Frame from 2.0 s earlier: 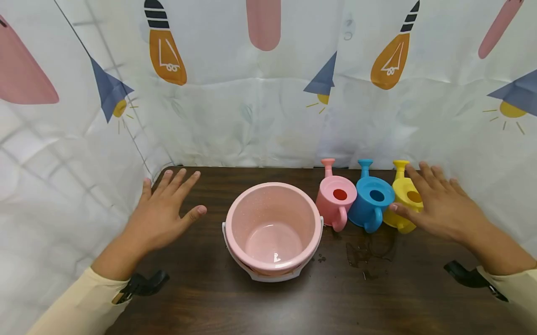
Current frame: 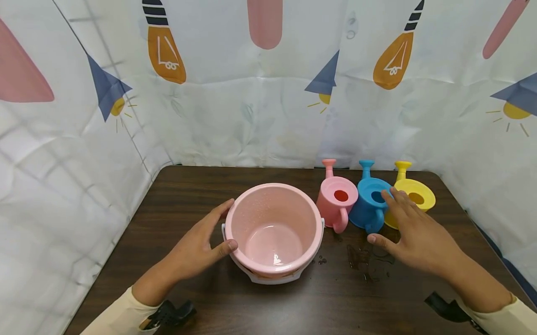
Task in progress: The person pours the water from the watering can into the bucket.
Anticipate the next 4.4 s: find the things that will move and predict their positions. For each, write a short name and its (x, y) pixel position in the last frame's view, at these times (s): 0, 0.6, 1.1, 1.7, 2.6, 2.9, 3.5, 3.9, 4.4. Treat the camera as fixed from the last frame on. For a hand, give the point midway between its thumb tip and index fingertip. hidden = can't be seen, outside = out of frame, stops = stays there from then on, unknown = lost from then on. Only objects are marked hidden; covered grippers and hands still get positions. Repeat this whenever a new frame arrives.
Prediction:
right hand: (372, 215) (364, 220) (357, 226) (346, 225) (334, 224) (333, 223) (339, 223) (343, 220) (349, 216)

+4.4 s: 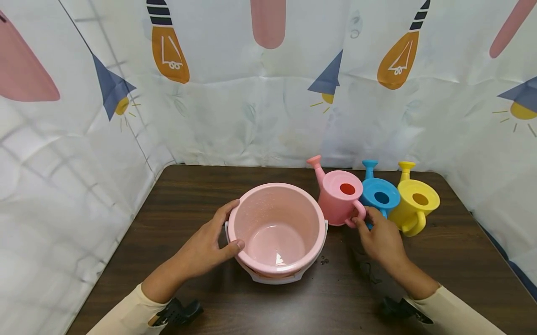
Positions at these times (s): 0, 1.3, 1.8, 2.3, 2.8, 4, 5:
pink watering can: (339, 195) (355, 189) (353, 196) (348, 196) (341, 196) (332, 191) (330, 190)
right hand: (351, 217) (386, 196) (386, 194) (380, 191) (373, 185) (355, 176) (348, 173)

